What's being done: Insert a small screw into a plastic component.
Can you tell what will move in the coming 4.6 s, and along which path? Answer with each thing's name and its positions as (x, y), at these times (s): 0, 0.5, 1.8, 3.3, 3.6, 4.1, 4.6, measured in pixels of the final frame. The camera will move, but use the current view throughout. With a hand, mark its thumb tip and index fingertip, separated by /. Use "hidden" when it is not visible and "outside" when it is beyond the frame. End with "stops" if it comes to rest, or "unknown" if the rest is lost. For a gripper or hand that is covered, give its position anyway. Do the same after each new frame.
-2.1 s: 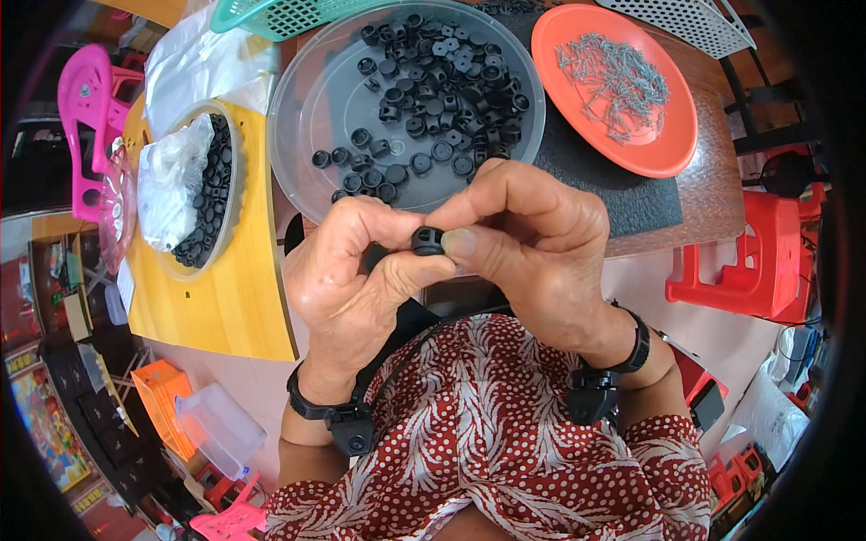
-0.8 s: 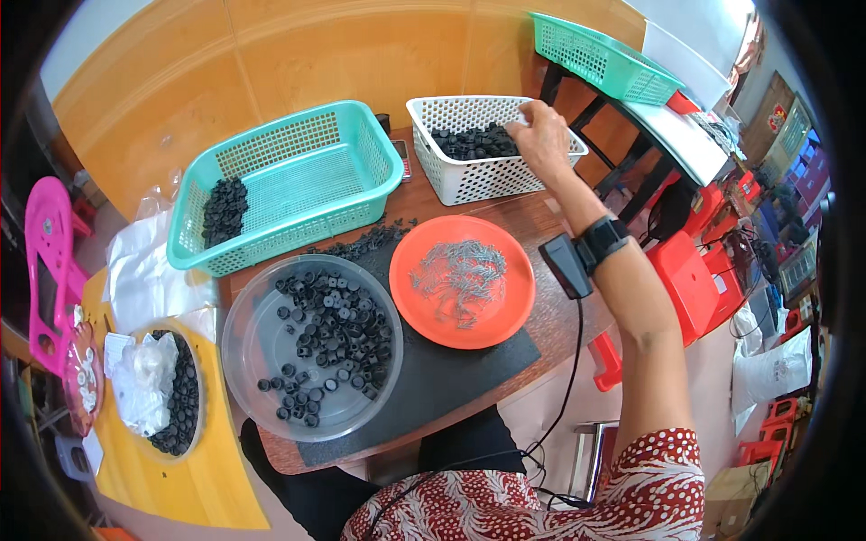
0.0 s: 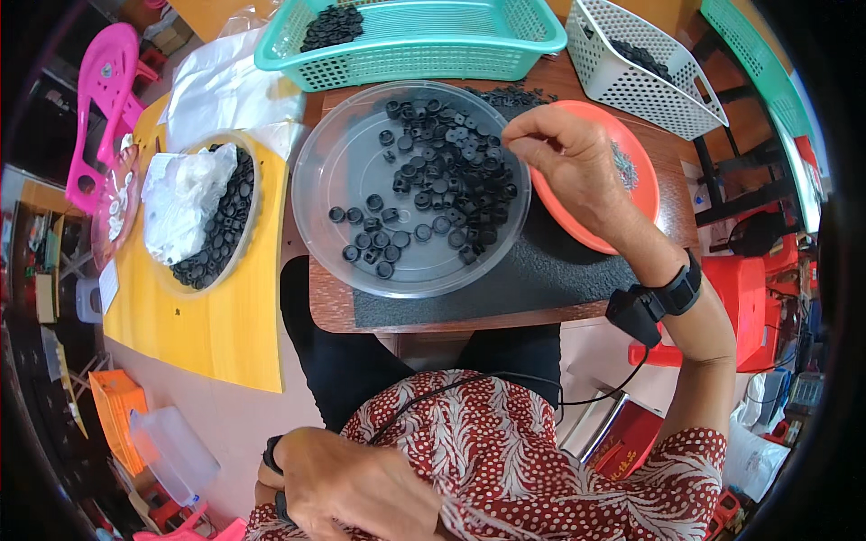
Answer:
left hand: outside (363, 324)/(380, 301) (387, 273)/(380, 249) (400, 266)/(392, 250) (401, 268)/(391, 250) (406, 270)/(392, 248) (398, 269)/(389, 255)
right hand: (518, 141)/(515, 135) (393, 155)/(392, 151) (420, 270)/(425, 259) (573, 200)/(571, 195) (575, 199)/(573, 194) (588, 190)/(585, 184) (573, 193)/(575, 185)

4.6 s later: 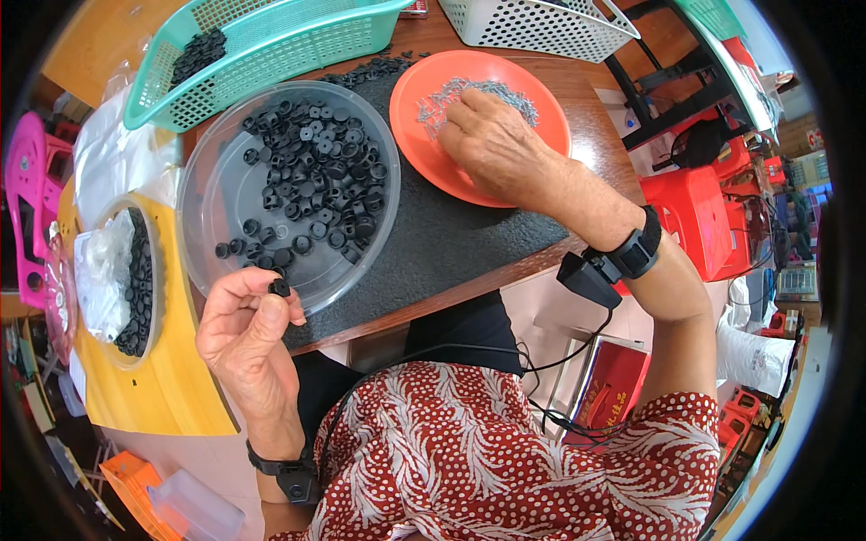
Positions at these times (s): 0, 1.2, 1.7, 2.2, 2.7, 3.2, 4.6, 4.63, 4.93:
small black plastic cap: (280, 287) (277, 289) (276, 287) (279, 288) (284, 296) (277, 305) (253, 312) (249, 312) (237, 314)
small screw-like metal spring: hidden hidden hidden hidden hidden (285, 306) (263, 305) (259, 307) (247, 309)
left hand: (271, 295)/(265, 281) (271, 296)/(266, 277) (269, 295)/(264, 276) (268, 292)/(269, 280) (269, 315)/(272, 275) (266, 320)/(267, 283) (246, 324)/(246, 302) (244, 325)/(244, 302) (229, 326)/(229, 302)
right hand: (465, 152)/(465, 143) (471, 128)/(465, 122) (475, 125)/(469, 120) (480, 134)/(468, 128) (394, 208)/(384, 187) (313, 303)/(297, 284) (307, 187)/(278, 187) (303, 183)/(274, 184) (296, 196)/(283, 200)

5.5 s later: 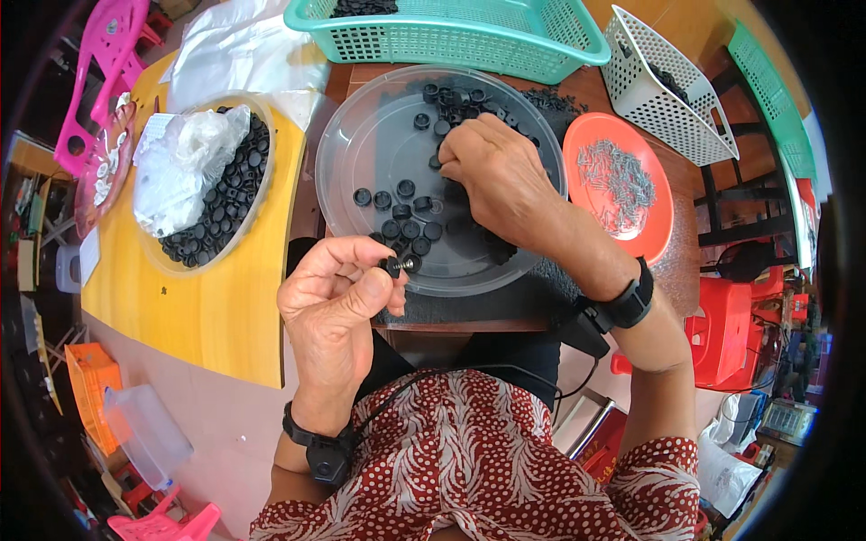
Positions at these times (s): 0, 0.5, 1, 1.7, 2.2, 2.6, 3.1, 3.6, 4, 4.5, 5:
small black plastic cap: (390, 266) (391, 248) (417, 210) (376, 218) (371, 224) (384, 238) (371, 239) (382, 244) (413, 245) (420, 253) (436, 264)
small screw-like metal spring: (406, 264) (405, 244) (430, 203) (388, 210) (384, 216) (398, 234) (384, 235) (395, 240) (427, 240) (432, 251) (451, 263)
round black plastic housing: hidden hidden hidden hidden hidden hidden hidden (450, 223) (453, 229) (455, 249) (482, 254)
left hand: (382, 271)/(377, 253) (386, 254)/(378, 235) (430, 223)/(402, 196) (378, 222)/(361, 204) (365, 226)/(358, 209) (376, 246)/(370, 224) (360, 247)/(360, 226) (371, 249)/(369, 231) (411, 255)/(398, 232) (412, 264)/(406, 238) (433, 277)/(422, 246)
right hand: (460, 169)/(455, 157) (451, 165)/(444, 161) (439, 190)/(434, 196) (496, 165)/(493, 150) (448, 147)/(433, 143) (451, 158)/(445, 159) (466, 203)/(461, 190) (466, 229)/(470, 214) (463, 244)/(469, 223) (466, 265)/(466, 232) (496, 265)/(486, 230)

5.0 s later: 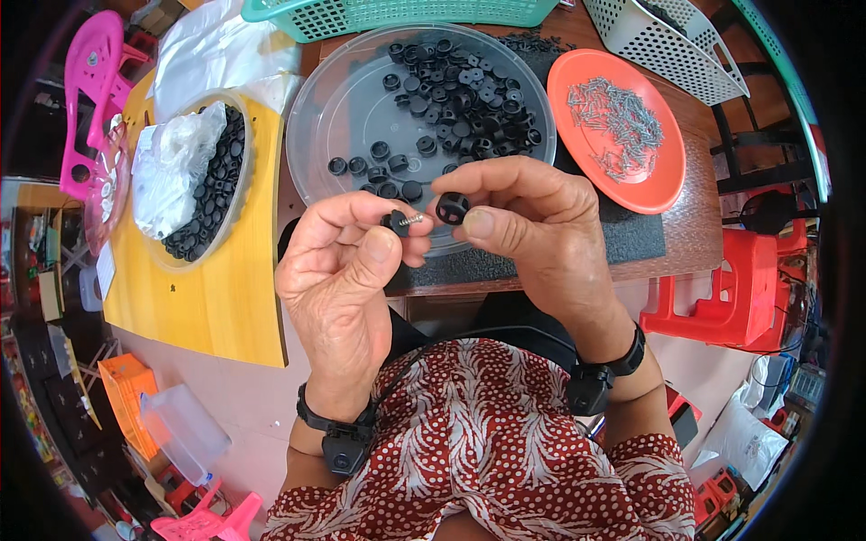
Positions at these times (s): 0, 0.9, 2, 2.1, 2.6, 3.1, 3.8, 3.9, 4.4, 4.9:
small black plastic cap: (395, 223) (416, 220) (423, 230) (424, 230) (427, 231) (433, 233) (440, 246) (439, 246) (443, 241) hidden
small screw-like metal spring: (411, 220) (428, 214) hidden hidden hidden hidden hidden hidden hidden hidden
round black plastic housing: (452, 208) (436, 208) (434, 216) (434, 215) (434, 218) (437, 223) (442, 239) (441, 240) (446, 238) hidden
left hand: (389, 237)/(382, 206) (422, 231)/(397, 204) (439, 242)/(412, 187) (438, 243)/(414, 192) (443, 248)/(418, 201) (450, 249)/(427, 205) (462, 265)/(423, 235) (459, 268)/(418, 235) (448, 254)/(426, 239) (391, 201)/(370, 167)
right hand: (469, 219)/(452, 182) (456, 221)/(437, 182) (456, 212)/(447, 195) (456, 215)/(447, 197) (456, 218)/(450, 202) (459, 223)/(452, 209) (461, 237)/(459, 228) (459, 240)/(457, 231) (463, 249)/(454, 226) (666, 17)/(660, 10)

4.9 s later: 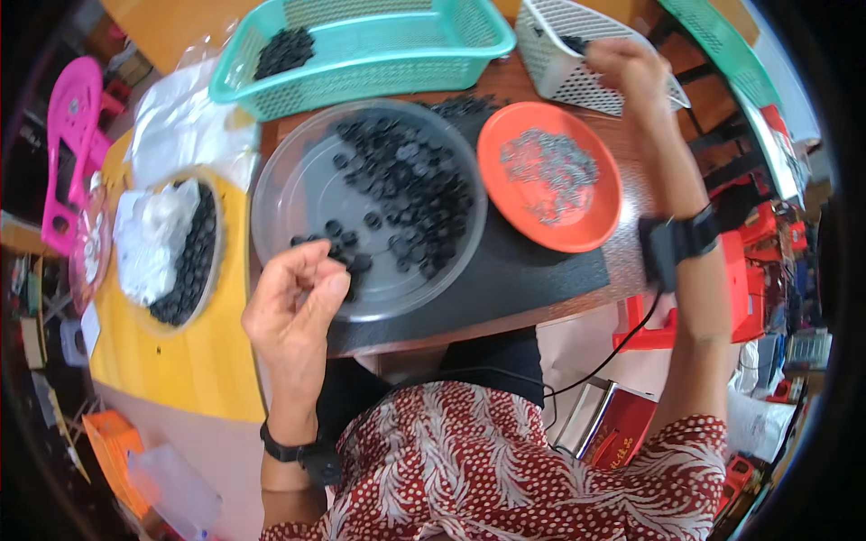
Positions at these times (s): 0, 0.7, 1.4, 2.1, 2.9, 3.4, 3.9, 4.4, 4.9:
small black plastic cap: hidden (374, 219) (363, 230) (367, 237) (367, 237) (365, 244) (367, 269) (376, 283) (378, 278)
left hand: (340, 277)/(322, 248) (365, 229)/(366, 203) (354, 233)/(358, 218) (364, 229)/(364, 227) (357, 227)/(365, 225) (371, 245)/(369, 231) (371, 270)/(363, 253) (384, 290)/(374, 269) (375, 278)/(382, 259)
right hand: (591, 54)/(586, 47) (562, 151)/(555, 138) (554, 183)/(549, 177) (537, 186)/(536, 180) (539, 188)/(538, 184) (528, 189)/(532, 182) (535, 186)/(531, 176) (528, 187)/(527, 187) (543, 180)/(538, 177)

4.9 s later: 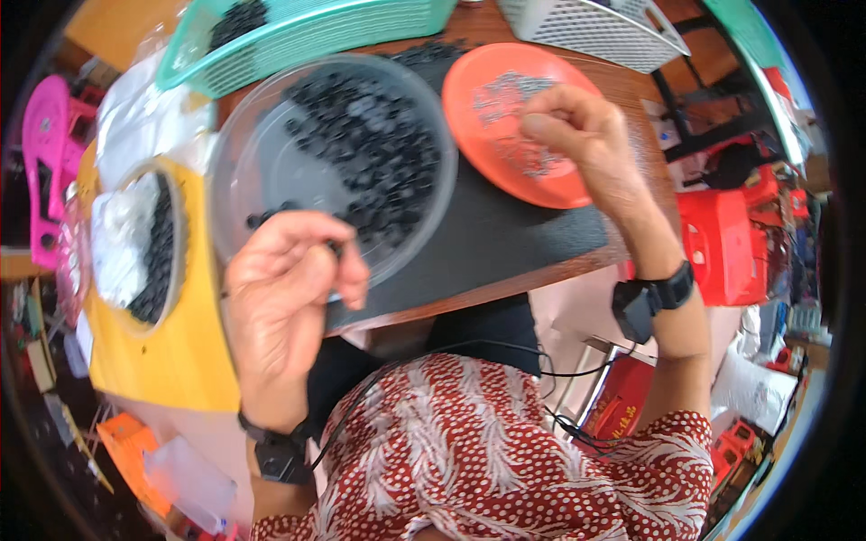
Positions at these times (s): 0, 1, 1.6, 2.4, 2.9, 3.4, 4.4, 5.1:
small black plastic cap: (332, 250) (350, 259) (348, 262) (357, 289) (288, 279) (282, 263) (311, 259) (327, 267)
small screw-like metal spring: hidden (364, 259) (365, 262) (320, 268) (297, 272) (292, 255) (321, 250) (343, 258)
round black plastic housing: hidden hidden hidden hidden (354, 215) (335, 221) (343, 255) (354, 254)
left hand: (323, 253)/(338, 227) (337, 270)/(351, 233) (350, 275)/(346, 237) (359, 303)/(348, 267) (284, 289)/(279, 262) (284, 276)/(281, 247) (304, 272)/(305, 241) (321, 281)/(304, 249)
right hand: (529, 125)/(523, 123) (391, 257)/(388, 239) (388, 270)/(391, 258) (377, 291)/(375, 280) (371, 213)/(361, 208) (361, 238)/(347, 208) (368, 269)/(350, 239) (375, 257)/(352, 228)

